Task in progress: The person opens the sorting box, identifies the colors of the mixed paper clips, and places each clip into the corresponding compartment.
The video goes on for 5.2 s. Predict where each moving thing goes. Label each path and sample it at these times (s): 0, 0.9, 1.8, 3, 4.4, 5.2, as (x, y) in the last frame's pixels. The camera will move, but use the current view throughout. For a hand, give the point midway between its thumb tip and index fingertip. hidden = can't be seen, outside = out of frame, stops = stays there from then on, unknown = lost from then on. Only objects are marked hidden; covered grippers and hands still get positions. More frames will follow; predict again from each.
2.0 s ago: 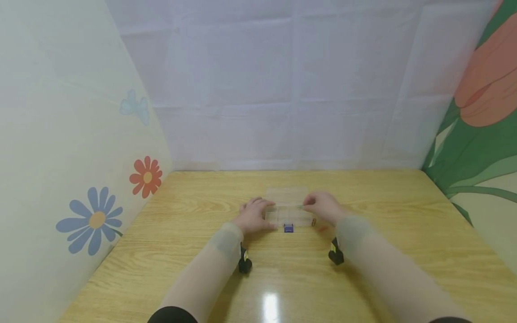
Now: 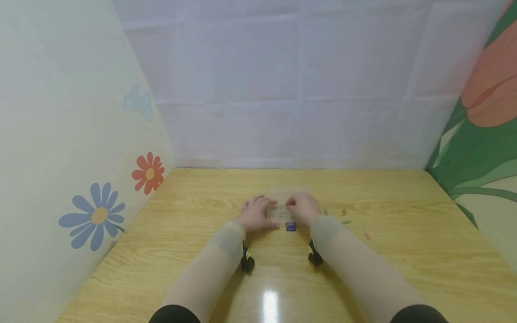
green paper clip: (346, 223) (346, 223) (346, 223) (345, 222) (343, 214) (331, 209)
right hand: (278, 207) (302, 203) (330, 207) (338, 223) (337, 215) (324, 208)

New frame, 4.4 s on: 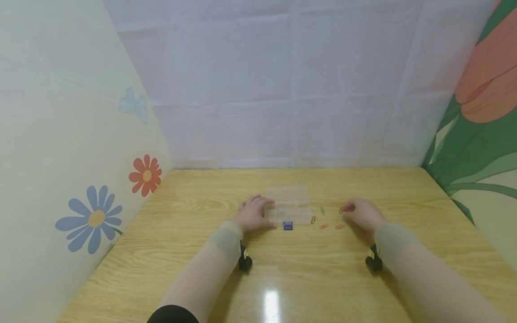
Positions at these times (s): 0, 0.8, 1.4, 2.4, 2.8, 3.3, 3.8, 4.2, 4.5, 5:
green paper clip: (339, 213) (327, 208) (317, 206) (300, 206) (293, 205) (285, 205) (280, 205) stops
right hand: (334, 214) (320, 206) (310, 205) (293, 205) (286, 204) (279, 204) (274, 205) stops

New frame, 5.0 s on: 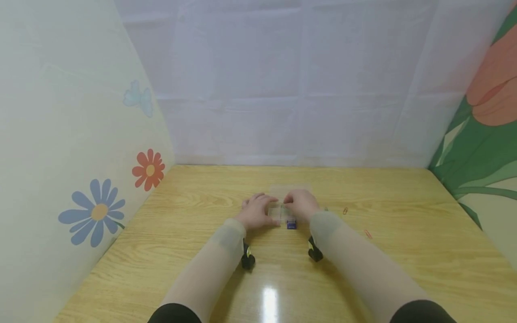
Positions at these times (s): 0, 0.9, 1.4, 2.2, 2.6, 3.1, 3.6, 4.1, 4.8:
right hand: (275, 205) (290, 202) (305, 202) (331, 209) (335, 221) (333, 227) (334, 228) (335, 228) (331, 217)

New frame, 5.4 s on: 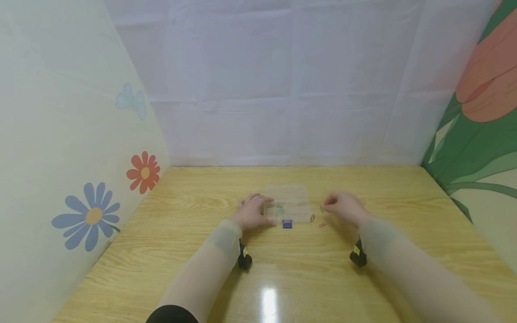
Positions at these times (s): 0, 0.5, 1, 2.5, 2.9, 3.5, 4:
pink paper clip: (321, 207) (311, 203) (304, 202) (292, 203) (291, 204) stops
right hand: (314, 207) (305, 203) (298, 201) (284, 202) (283, 203) (284, 204) (288, 203)

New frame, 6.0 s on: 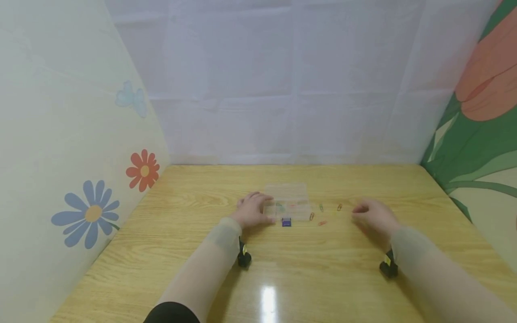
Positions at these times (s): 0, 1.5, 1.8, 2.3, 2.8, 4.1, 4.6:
pink paper clip: (359, 231) (358, 231) (358, 230) (351, 226) (337, 215) (306, 202) (298, 200)
right hand: (343, 215) (351, 230) (350, 230) (342, 223) (328, 214) (300, 202) (292, 199)

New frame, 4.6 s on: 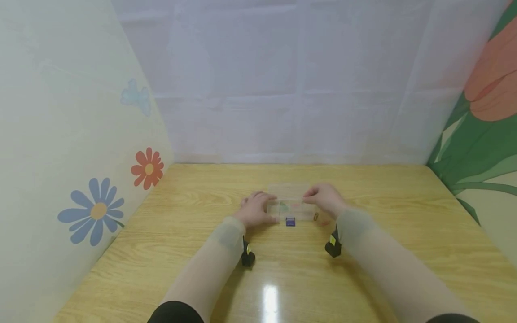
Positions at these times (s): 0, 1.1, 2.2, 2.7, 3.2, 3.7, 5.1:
right hand: (295, 199) (286, 200) (284, 200) (286, 200) (295, 200) (305, 200) (335, 206)

